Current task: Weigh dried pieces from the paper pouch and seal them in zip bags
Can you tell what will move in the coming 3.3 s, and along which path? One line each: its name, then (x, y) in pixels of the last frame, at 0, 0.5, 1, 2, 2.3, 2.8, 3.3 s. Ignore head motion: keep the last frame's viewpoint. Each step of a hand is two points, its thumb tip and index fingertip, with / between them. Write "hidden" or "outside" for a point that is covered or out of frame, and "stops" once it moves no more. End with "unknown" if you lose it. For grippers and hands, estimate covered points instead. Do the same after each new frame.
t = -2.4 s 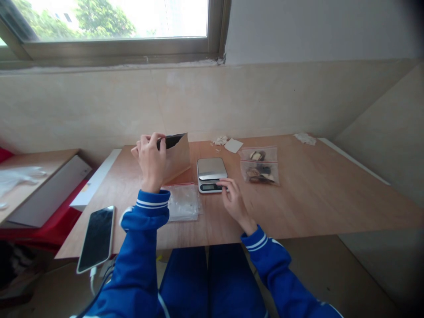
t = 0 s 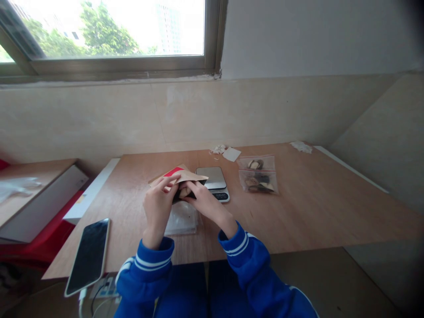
handful of dried pieces: (185, 192) (189, 193) (189, 193) (206, 191) (217, 178) (214, 176) (207, 179)
left hand: (179, 182)/(180, 177) (181, 183)/(182, 177) (183, 185)/(184, 178) (178, 184)/(180, 177) (165, 178)/(166, 173) (160, 178)/(158, 174) (160, 179)/(159, 175)
right hand: (183, 198)/(178, 189) (187, 199)/(183, 192) (190, 200)/(183, 191) (205, 198)/(205, 183) (215, 181)/(218, 172) (219, 172)/(218, 168) (205, 182)/(205, 177)

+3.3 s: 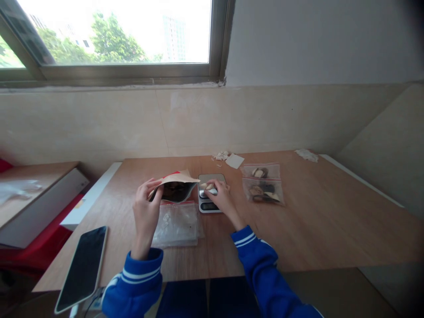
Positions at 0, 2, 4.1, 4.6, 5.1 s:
left hand: (161, 187)/(160, 182) (168, 203)/(173, 188) (171, 210)/(176, 194) stops
right hand: (207, 189)/(207, 185) (177, 201)/(170, 195) (170, 201)/(168, 190) (173, 202)/(171, 191) (174, 207)/(166, 196)

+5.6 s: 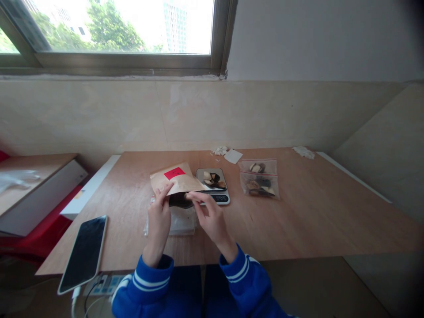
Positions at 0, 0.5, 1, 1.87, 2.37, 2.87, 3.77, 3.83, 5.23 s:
left hand: (166, 197)/(172, 182) (155, 193)/(161, 179) (157, 194)/(161, 180) (159, 199)/(163, 185) (164, 201)/(168, 188) (163, 199)/(167, 185) (156, 191)/(161, 177) (157, 191)/(161, 177) (160, 197)/(164, 184)
right hand: (197, 201)/(190, 195) (207, 185)/(204, 184) (202, 190)/(201, 181) (175, 200)/(165, 193) (170, 195)/(165, 185) (176, 199)/(168, 192) (229, 177)/(227, 176) (226, 177)/(224, 176) (177, 205)/(170, 198)

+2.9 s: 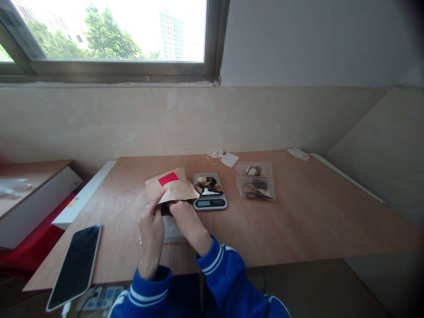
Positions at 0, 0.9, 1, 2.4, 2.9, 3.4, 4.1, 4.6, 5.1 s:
dark dried piece: hidden hidden hidden hidden hidden hidden hidden (177, 204) (211, 189)
left hand: (158, 205)/(162, 191) (152, 197)/(157, 183) (152, 197)/(157, 183) (156, 204)/(160, 190) (160, 208)/(165, 194) (160, 206)/(163, 193) (160, 195)/(166, 186) (163, 198)/(168, 190) (154, 199)/(158, 189)
right hand: (172, 204)/(164, 198) (225, 180)/(223, 180) (223, 181)/(221, 180) (173, 211)/(166, 203) (166, 203)/(158, 198) (171, 207)/(163, 198) (188, 207)/(176, 208) (185, 210)/(176, 207) (217, 192)/(206, 187)

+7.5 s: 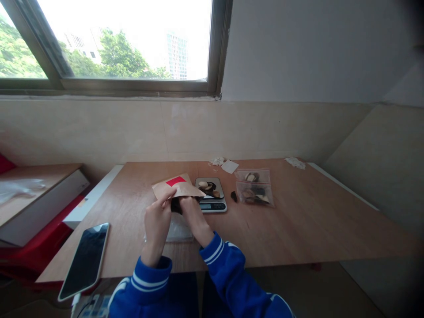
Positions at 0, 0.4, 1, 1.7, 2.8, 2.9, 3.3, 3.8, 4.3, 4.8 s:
brown paper pouch with red label: (178, 188) (176, 188) (174, 185) (167, 174) stops
clear zip bag: hidden hidden hidden hidden (174, 222) (174, 222) (174, 222) (188, 221) (187, 217) (193, 203)
thin brown dried piece: hidden (189, 198) (219, 180) (216, 182) stops
left hand: (170, 199)/(175, 190) (168, 197)/(172, 188) (157, 175)/(159, 169) (154, 182)/(146, 178) (187, 218)/(183, 220) (191, 220)/(184, 222) (187, 222)/(187, 224) (199, 238)/(204, 237) (199, 228)/(204, 228) (201, 207)/(201, 215)

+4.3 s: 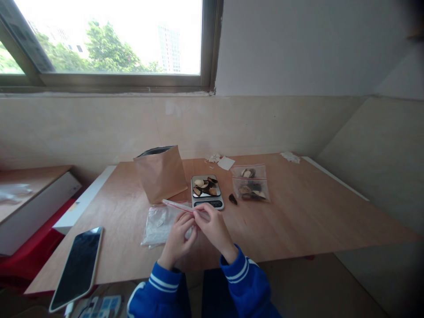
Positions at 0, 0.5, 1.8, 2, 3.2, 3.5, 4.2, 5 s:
clear zip bag: (184, 217) (188, 203) (188, 197) (190, 197) (189, 199) (190, 199) (193, 203) (189, 201)
tan dried piece: (213, 192) (213, 192) (212, 190) (212, 180) hidden hidden hidden hidden
small bunch of dried pieces: hidden hidden hidden hidden (214, 185) (212, 174) (191, 186) hidden
left hand: (196, 228)/(201, 228) (198, 206)/(197, 215) (186, 191)/(184, 203) (188, 192)/(187, 203) (185, 191)/(185, 204) (185, 191)/(186, 204) (187, 194)/(189, 207) (182, 192)/(184, 206)
right hand: (196, 213)/(193, 213) (200, 207)/(200, 212) (213, 190)/(215, 192) (214, 182)/(216, 183) (213, 186)/(212, 182) (215, 170)/(209, 175) (190, 183)/(192, 192) (198, 189)/(196, 178)

